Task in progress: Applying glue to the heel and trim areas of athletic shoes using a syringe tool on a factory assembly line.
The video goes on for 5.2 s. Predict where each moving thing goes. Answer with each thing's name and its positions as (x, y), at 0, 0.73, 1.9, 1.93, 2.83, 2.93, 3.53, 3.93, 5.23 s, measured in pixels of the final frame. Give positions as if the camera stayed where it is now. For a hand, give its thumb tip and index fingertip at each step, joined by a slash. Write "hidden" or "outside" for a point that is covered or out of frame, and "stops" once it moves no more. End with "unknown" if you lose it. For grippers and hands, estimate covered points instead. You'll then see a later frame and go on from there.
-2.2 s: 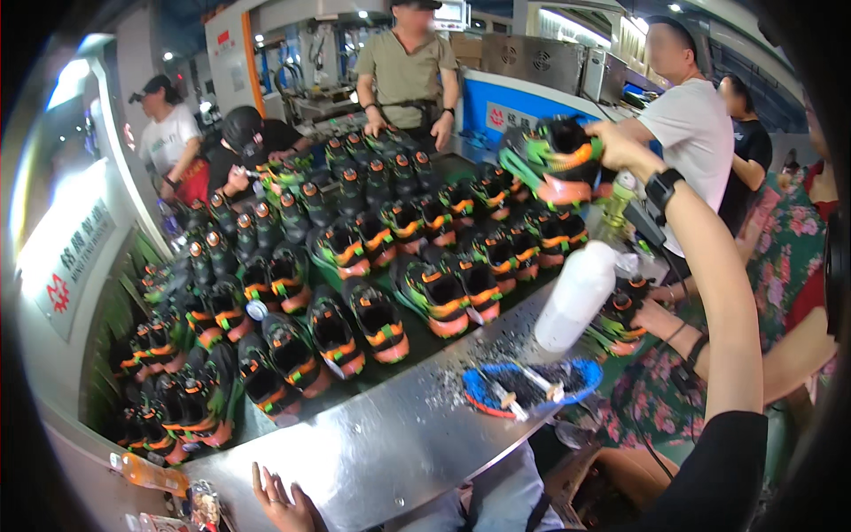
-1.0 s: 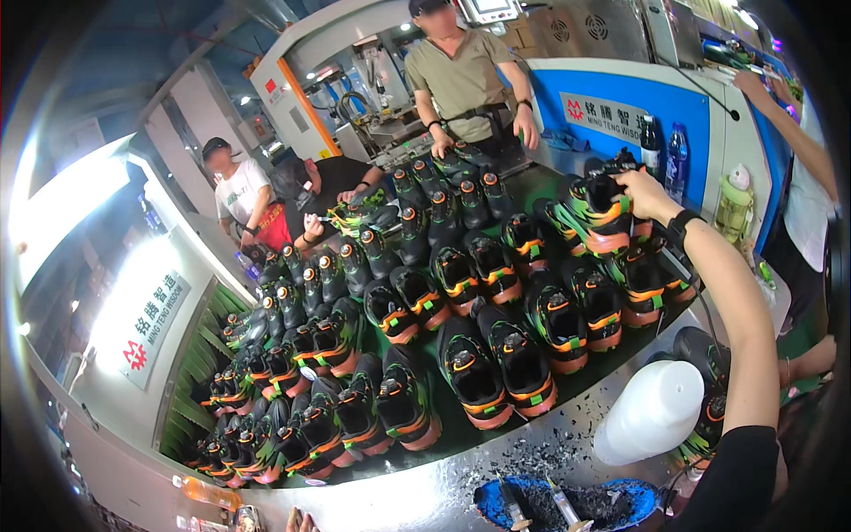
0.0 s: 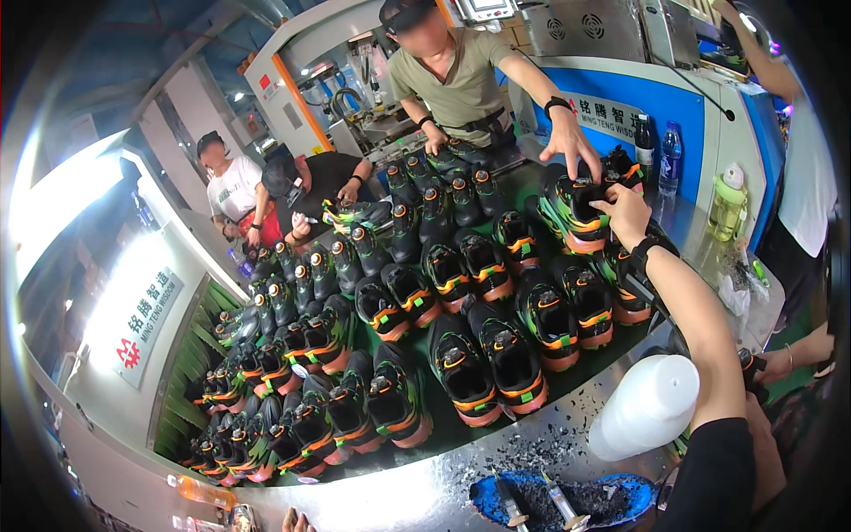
pair of black, green and orange sneakers: (585, 210) (176, 449) (176, 449) (176, 449) (176, 449) (176, 449) (176, 449) hidden hidden
left hand: (309, 530)/(302, 517) (314, 530)/(306, 518) (330, 520)/(322, 508) (331, 520)/(323, 508) outside/(315, 520) outside/(313, 522) outside outside/(329, 530) outside
right hand: (594, 202)/(610, 199) (629, 226)/(628, 221) outside outside outside outside (494, 523)/(499, 509) (499, 517)/(527, 476) outside/(559, 511)

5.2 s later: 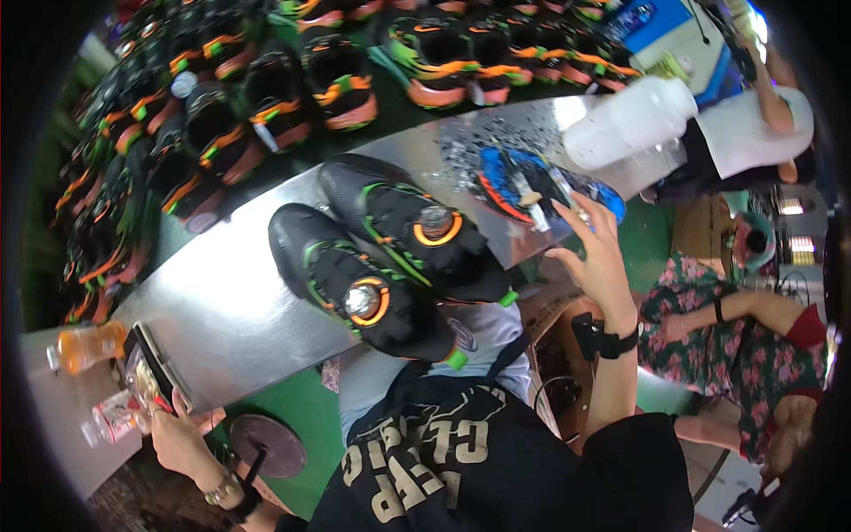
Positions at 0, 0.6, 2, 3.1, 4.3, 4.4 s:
black, green and orange sneaker with round blue tag: (362, 289) (361, 282) (334, 293) (354, 342) (355, 342) (357, 335)
clear glue syringe with yellow needle: (569, 196) (576, 202) (575, 236) (498, 351) (489, 362) (467, 345)
left hand: (173, 390)/(156, 401) (436, 366)/(460, 338) (401, 315)/(442, 284) (425, 368)/(438, 361) (372, 348)/(363, 326) (353, 335)/(330, 300)
right hand: (558, 249)/(562, 205) (581, 238)/(577, 215) (591, 251)/(574, 242) (548, 386)/(514, 386) (537, 394)/(516, 393) (522, 391)/(506, 387)

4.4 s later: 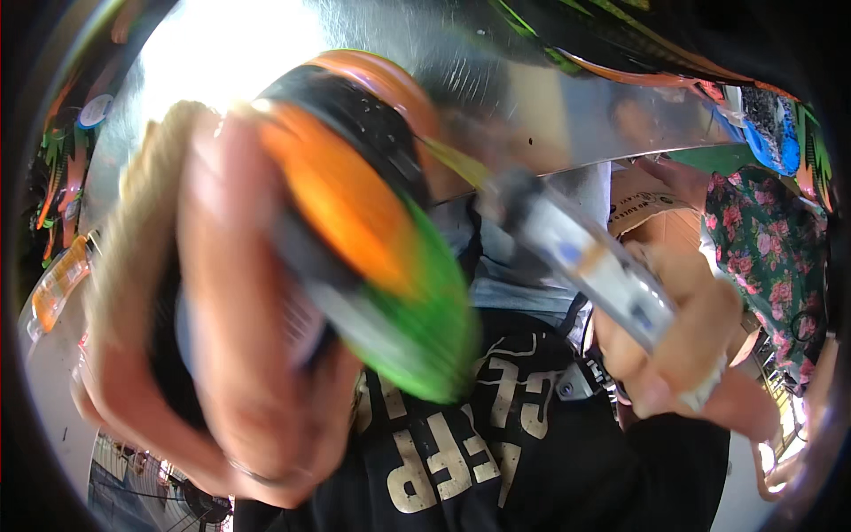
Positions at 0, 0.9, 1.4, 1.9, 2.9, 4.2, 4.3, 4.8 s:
black, green and orange sneaker with round blue tag: (339, 226) (285, 171) (284, 171) (293, 173) (313, 194) hidden hidden (114, 170)
clear glue syringe with yellow needle: (592, 266) (390, 220) (421, 219) (469, 64) (343, 365) (792, 175) (787, 169) (772, 105)
left hand: (331, 224)/(185, 172) (159, 118)/(180, 56) (149, 119)/(178, 59) (162, 100)/(183, 66) (145, 161)/(162, 49) unknown
right hand: (663, 460)/(643, 427) (480, 517)/(408, 341) (530, 482)/(473, 349) unknown

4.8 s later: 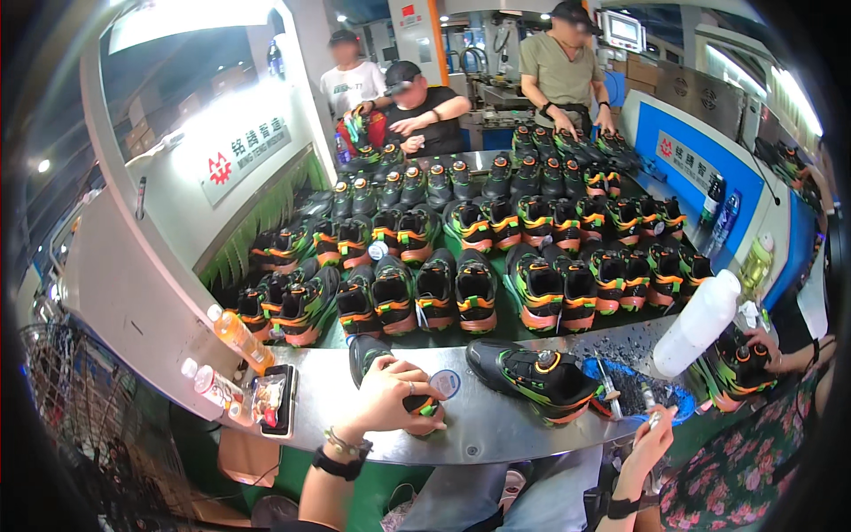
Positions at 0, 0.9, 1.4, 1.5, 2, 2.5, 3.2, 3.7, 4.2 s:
left hand: (437, 419)/(437, 400) (363, 474)/(469, 385) (516, 481)/(647, 417) (517, 488)/(650, 430) (437, 508)/(558, 448) outside/(575, 465) outside/(638, 520) (561, 457)/(601, 381) (543, 395)/(572, 371)
right hand: (674, 409)/(649, 416) (674, 410)/(653, 421) (671, 414)/(647, 425) (668, 415)/(644, 425) (667, 417)/(644, 425) (659, 420)/(639, 428) (659, 419)/(639, 426) (671, 424)/(648, 430) (676, 417)/(645, 425)

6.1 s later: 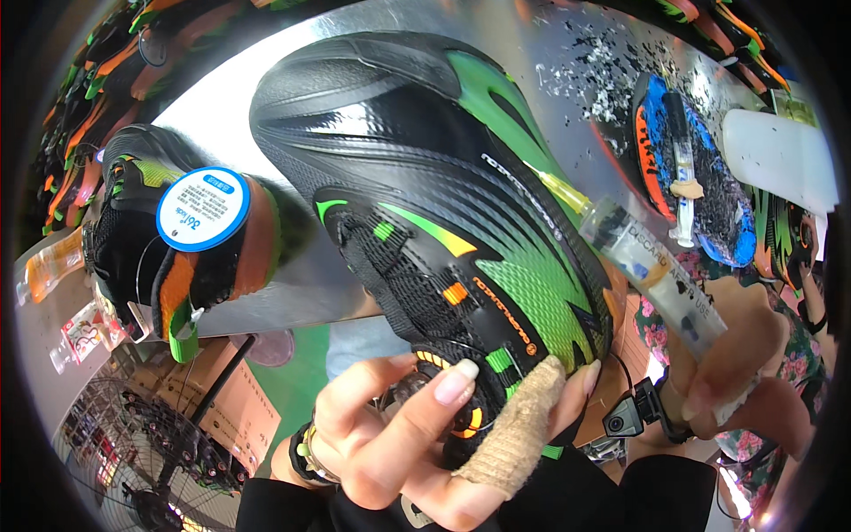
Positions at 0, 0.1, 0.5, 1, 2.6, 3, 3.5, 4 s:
black, green and orange sneaker: (439, 219) (443, 225) (450, 243) (426, 270) (410, 246) (423, 257) (433, 165) (477, 88)
clear glue syringe with yellow needle: (652, 273) (662, 289) (660, 337) (661, 392) (631, 368) (629, 397) (636, 402) (607, 318)
left hand: (562, 371)/(591, 378) (561, 369)/(588, 377) (513, 350)/(581, 368) (459, 364)/(534, 372) (451, 372)/(507, 389) (475, 372)/(517, 420) (492, 299)/(512, 211) (611, 183)/outside
right hand: (635, 351)/(661, 337) (631, 359)/(655, 345) (628, 398)/(640, 380) (665, 460)/(646, 427) (743, 424)/(653, 423) (727, 476)/(637, 468) outside/(605, 469) (550, 505)/(566, 407)

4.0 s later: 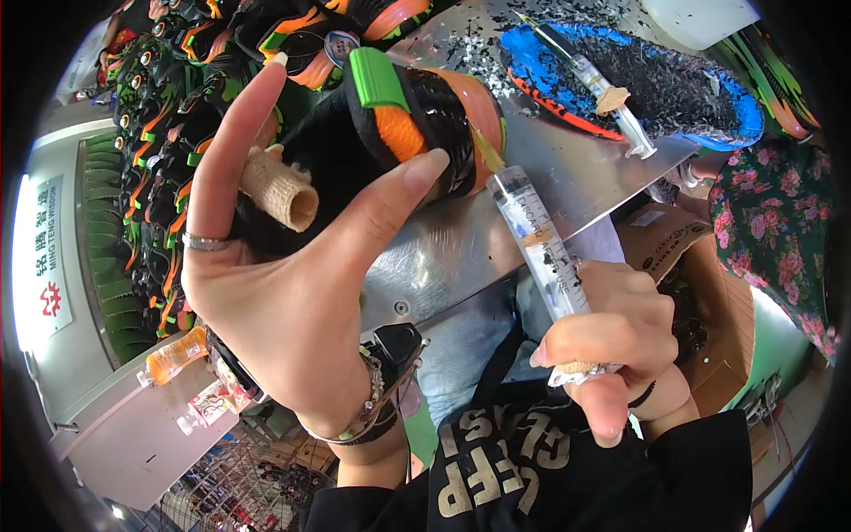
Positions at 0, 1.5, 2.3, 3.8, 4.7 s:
black, green and orange sneaker: (379, 146) (503, 422) (461, 331) (534, 333) (533, 341)
clear glue syringe with yellow needle: (541, 253) (784, 211) (542, 150) (592, 194) (587, 217)
left hand: (415, 164)/(286, 69) (493, 483)/(354, 400) (504, 359)/(401, 321) (568, 346)/(492, 351) (568, 352)/(502, 368)
right hand: (541, 454)/(538, 347) (660, 402)/(742, 202) (505, 238)/(531, 157) (583, 280)/(584, 192) (558, 324)/(569, 206)

